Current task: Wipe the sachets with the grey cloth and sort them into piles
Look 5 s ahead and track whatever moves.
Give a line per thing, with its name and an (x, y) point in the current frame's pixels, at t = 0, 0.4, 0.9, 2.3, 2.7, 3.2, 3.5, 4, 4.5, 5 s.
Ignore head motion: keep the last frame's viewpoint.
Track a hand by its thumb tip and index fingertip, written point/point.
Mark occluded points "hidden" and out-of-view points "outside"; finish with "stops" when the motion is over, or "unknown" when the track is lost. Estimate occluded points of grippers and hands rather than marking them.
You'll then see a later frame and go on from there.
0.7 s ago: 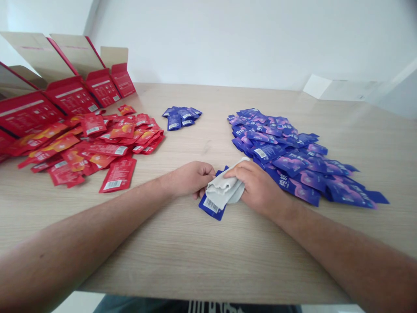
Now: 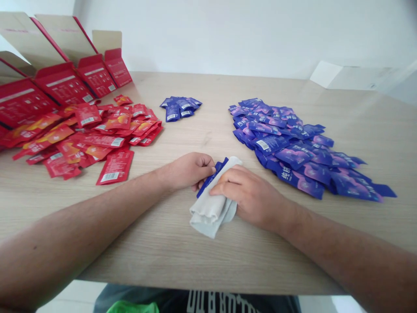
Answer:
blue sachet: (210, 181) (212, 174) (213, 171) (211, 173) (211, 174) (211, 177) (211, 175) (211, 176) (213, 195) (213, 200)
grey cloth: (214, 203) (216, 194) (213, 193) (223, 198) (226, 187) (221, 207) (223, 194) (218, 209) (227, 181) (222, 189)
left hand: (217, 172)/(213, 177) (217, 170)/(213, 176) (217, 168)/(211, 175) (214, 162)/(210, 167) (216, 164)/(211, 168) (216, 164)/(211, 169) (217, 165)/(211, 170) (217, 166)/(211, 171) (222, 179)/(215, 182) (223, 185)/(215, 184)
right hand: (222, 194)/(213, 191) (223, 192)/(212, 187) (219, 194)/(208, 189) (228, 196)/(219, 192) (229, 191)/(221, 186) (227, 197)/(220, 194) (229, 192)/(220, 188) (225, 198)/(216, 196) (234, 179)/(225, 172) (234, 180)/(224, 173)

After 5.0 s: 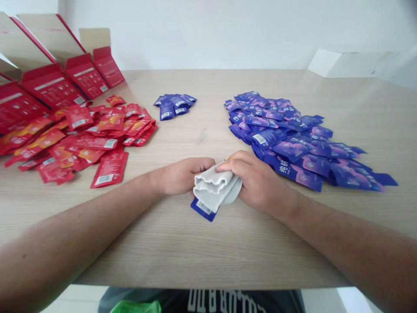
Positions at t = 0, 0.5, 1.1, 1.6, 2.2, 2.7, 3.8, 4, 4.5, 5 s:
blue sachet: (208, 198) (208, 199) (208, 198) (208, 181) (207, 179) (208, 177) (209, 173) stops
grey cloth: (217, 187) (219, 185) (220, 184) (214, 199) (214, 200) (211, 213) (213, 205) (217, 193) (212, 207) (218, 189)
left hand: (218, 183)/(210, 182) (218, 182)/(210, 182) (218, 178)/(210, 181) (217, 172)/(210, 179) (216, 170)/(208, 176) (215, 165)/(208, 171) stops
right hand: (229, 177)/(219, 170) (230, 176)/(220, 169) (229, 178)/(220, 171) (225, 187)/(215, 182) (222, 192)/(214, 188) (220, 198)/(211, 195) (223, 193)/(213, 190) (225, 188)/(215, 185) (222, 193)/(213, 190) (225, 187)/(216, 183)

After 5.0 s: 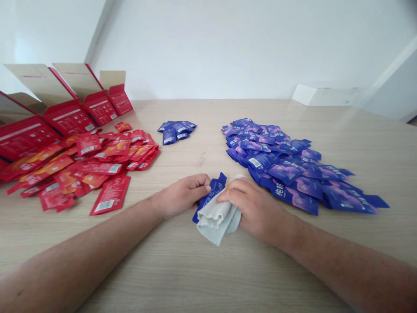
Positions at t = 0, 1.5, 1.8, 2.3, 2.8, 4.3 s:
grey cloth: (219, 215) (217, 218) (217, 217) (213, 236) (214, 225) (216, 218)
right hand: (225, 213)/(216, 209) (223, 216)/(214, 212) (222, 216)/(214, 212) (222, 221)/(214, 218) (223, 218)/(214, 213) (224, 214)/(215, 209)

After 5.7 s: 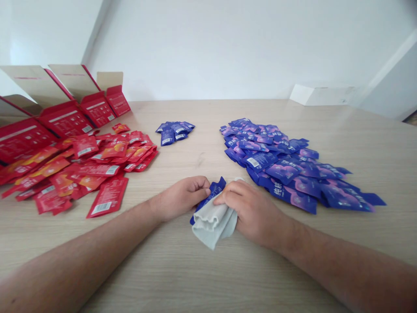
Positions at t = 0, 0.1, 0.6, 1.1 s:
blue sachet: (207, 199) (207, 200) (206, 206) (207, 224)
grey cloth: (214, 219) (214, 224) (212, 242) (218, 209)
left hand: (214, 192)/(209, 198) (214, 192)/(210, 198) (214, 192)/(210, 198) (218, 205)/(210, 208)
right hand: (222, 214)/(214, 209) (221, 216)/(213, 212) (218, 230)/(211, 227) (228, 204)/(217, 198)

